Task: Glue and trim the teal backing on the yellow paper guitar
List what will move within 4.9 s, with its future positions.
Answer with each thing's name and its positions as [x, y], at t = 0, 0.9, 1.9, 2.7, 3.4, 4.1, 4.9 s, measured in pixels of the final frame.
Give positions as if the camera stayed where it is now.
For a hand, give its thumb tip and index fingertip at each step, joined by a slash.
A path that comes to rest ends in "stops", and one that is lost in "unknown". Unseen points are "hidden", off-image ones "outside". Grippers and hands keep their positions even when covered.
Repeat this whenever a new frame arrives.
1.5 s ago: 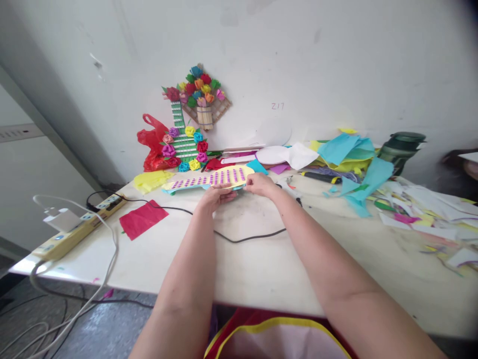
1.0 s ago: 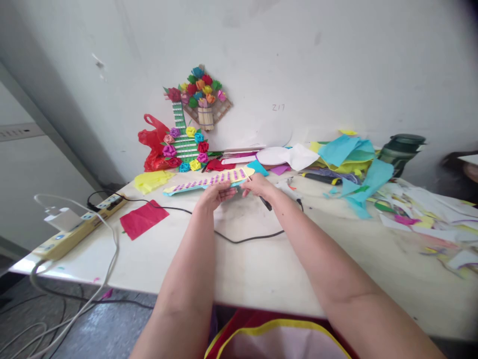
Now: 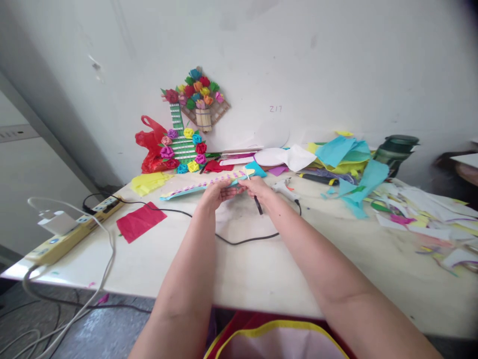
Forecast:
black-handled scissors: [256, 199] [250, 198] [249, 199] [271, 198] [265, 202] [266, 202] hidden
right hand: [238, 179]/[238, 183] [234, 180]/[240, 184] [237, 184]/[241, 185] [243, 184]/[248, 189] [241, 186]/[245, 184] [241, 183]/[246, 183] [247, 181]/[242, 179]

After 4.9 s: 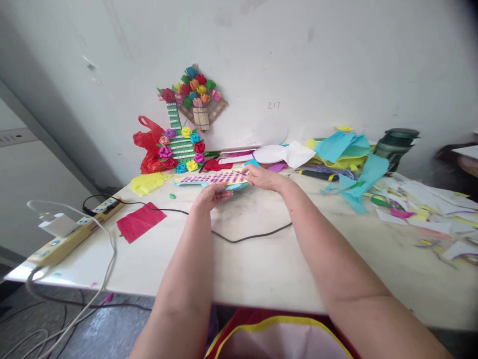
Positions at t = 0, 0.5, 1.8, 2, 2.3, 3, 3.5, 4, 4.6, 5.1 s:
right hand: [245, 179]/[241, 177] [250, 191]/[249, 191] [243, 189]/[244, 184] [243, 189]/[244, 184] [244, 187]/[245, 183] stops

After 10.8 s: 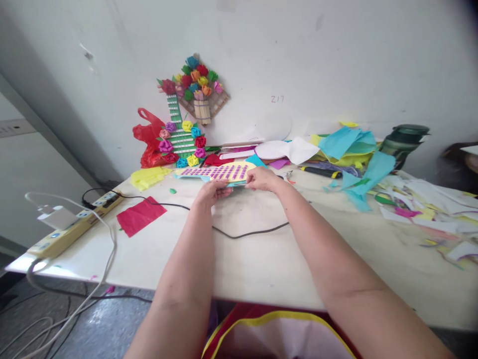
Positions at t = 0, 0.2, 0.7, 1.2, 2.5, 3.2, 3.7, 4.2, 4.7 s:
black-handled scissors: hidden hidden [276, 180] [278, 179] [255, 196] [256, 194] [260, 195] [258, 196] [277, 187]
right hand: [248, 187]/[248, 186] [247, 187]/[247, 186] [245, 187]/[247, 186] [247, 184]/[248, 183] [238, 175]/[239, 185] [238, 174]/[240, 182] [243, 176]/[242, 181] [243, 177]/[242, 183] [252, 176]/[254, 180]

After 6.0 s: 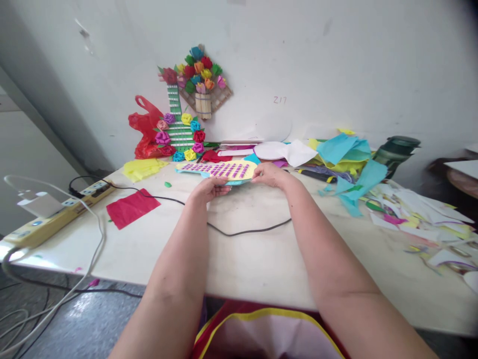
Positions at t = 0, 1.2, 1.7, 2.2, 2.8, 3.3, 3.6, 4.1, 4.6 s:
right hand: [253, 182]/[254, 183] [252, 181]/[253, 180] [253, 182]/[254, 180] [257, 179]/[259, 178] [249, 182]/[250, 181] [253, 179]/[254, 179] [249, 180]/[250, 180] [244, 183]/[245, 182] [250, 180]/[251, 180]

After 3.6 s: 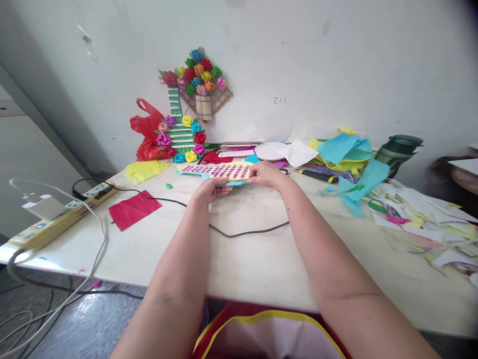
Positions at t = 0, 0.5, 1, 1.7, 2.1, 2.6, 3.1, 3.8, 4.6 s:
black-handled scissors: [283, 173] [277, 177] [284, 174] [246, 203] stops
left hand: [226, 183]/[228, 179] [226, 183]/[228, 179] [226, 182]/[228, 179] [227, 181]/[229, 177] [228, 181]/[230, 177] [230, 182]/[232, 178] [229, 182]/[231, 177] [231, 181]/[232, 176] [237, 181]/[238, 178]
right hand: [249, 181]/[251, 181] [244, 184]/[246, 182] [250, 181]/[252, 181] [233, 187]/[237, 194] [242, 181]/[239, 185] [242, 180]/[239, 184] [243, 179]/[239, 184] [246, 178]/[243, 180] [242, 181]/[242, 183]

